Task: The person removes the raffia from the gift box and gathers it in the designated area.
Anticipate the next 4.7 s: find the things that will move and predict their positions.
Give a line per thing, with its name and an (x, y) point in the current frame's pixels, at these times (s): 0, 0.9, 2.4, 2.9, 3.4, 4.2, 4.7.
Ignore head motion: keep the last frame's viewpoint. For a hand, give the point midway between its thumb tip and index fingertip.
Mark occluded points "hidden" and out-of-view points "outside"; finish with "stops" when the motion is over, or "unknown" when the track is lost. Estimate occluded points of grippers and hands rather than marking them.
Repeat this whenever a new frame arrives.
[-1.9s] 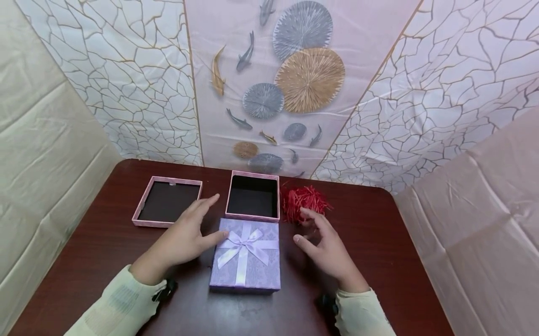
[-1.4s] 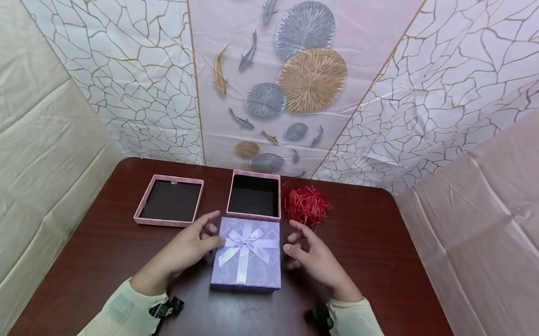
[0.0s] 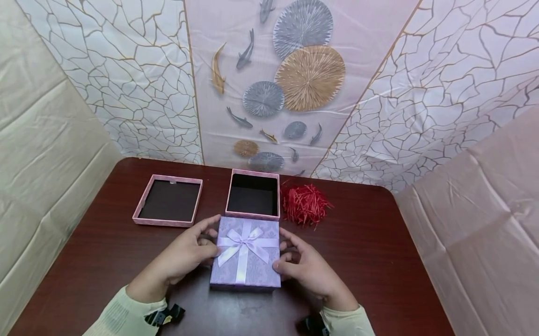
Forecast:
purple gift box lid with bow: (246, 251) (248, 251) (250, 251) (250, 251) (250, 249) (256, 240) (256, 236)
right hand: (280, 246) (281, 246) (283, 245) (283, 245) (284, 243) (291, 238) (293, 236)

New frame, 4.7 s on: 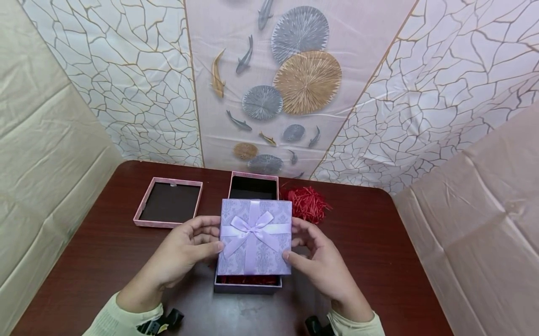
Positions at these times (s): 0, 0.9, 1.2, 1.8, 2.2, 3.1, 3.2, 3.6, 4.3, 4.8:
purple gift box lid with bow: (255, 236) (261, 233) (264, 230) (265, 229) (260, 228) (256, 234) (255, 234) (249, 231) (241, 228) (233, 224)
left hand: (229, 233) (230, 234) (232, 234) (230, 225) (226, 225) (223, 228) (223, 228) (222, 222) (217, 219) (211, 214)
right hand: (291, 236) (302, 231) (301, 228) (300, 229) (297, 232) (298, 228) (298, 228) (288, 230) (281, 228) (272, 225)

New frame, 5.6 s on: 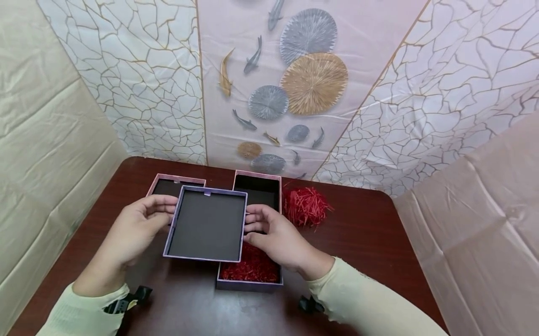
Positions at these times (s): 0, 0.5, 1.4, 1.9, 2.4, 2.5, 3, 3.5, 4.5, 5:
purple gift box lid with bow: (207, 223) (176, 228) (154, 234) (143, 235) (147, 245) (148, 248) (150, 252) (152, 253) (152, 260) (152, 260)
left hand: (183, 206) (158, 206) (139, 217) (129, 220) (130, 231) (129, 231) (130, 234) (131, 235) (144, 218) (178, 217)
right hand: (250, 222) (224, 229) (198, 233) (185, 233) (181, 248) (180, 252) (175, 259) (175, 263) (179, 234) (195, 238)

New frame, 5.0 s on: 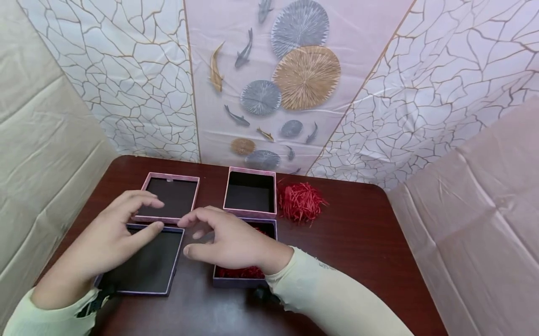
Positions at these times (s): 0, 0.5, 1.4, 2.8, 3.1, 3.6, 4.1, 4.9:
bunch of red crinkled raffia: (241, 273) (241, 273) (241, 273) (241, 273) (241, 273) (222, 259) stops
left hand: (171, 217) (200, 217) (235, 240) (236, 244) stops
right hand: (189, 238) (210, 244) (234, 245) (231, 246) (231, 246) (231, 251) (232, 254) (231, 265)

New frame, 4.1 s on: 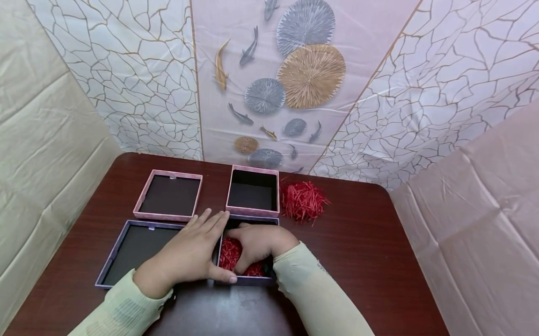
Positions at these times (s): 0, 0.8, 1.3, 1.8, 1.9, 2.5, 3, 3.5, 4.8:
bunch of red crinkled raffia: (232, 255) (233, 256) (233, 258) (233, 254) (232, 252) (233, 246) (235, 241) (240, 236) (263, 215)
right hand: (235, 252) (234, 263) (237, 268) (238, 265) (238, 264) (240, 254) (238, 245) (244, 238) (266, 213)

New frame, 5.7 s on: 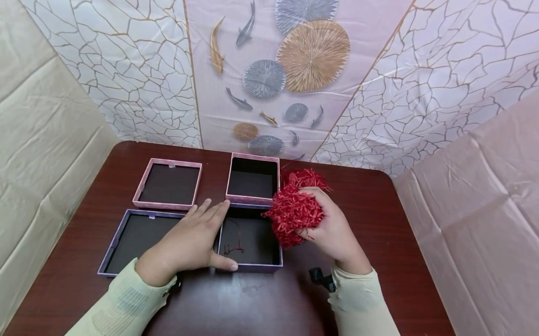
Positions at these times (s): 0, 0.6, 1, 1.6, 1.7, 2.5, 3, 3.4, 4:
bunch of red crinkled raffia: (293, 214) (306, 220) (311, 222) (312, 230) (312, 232) (309, 239) (304, 242) stops
right hand: (301, 210) (312, 212) (316, 214) (319, 224) (319, 225) (315, 230) (309, 235) stops

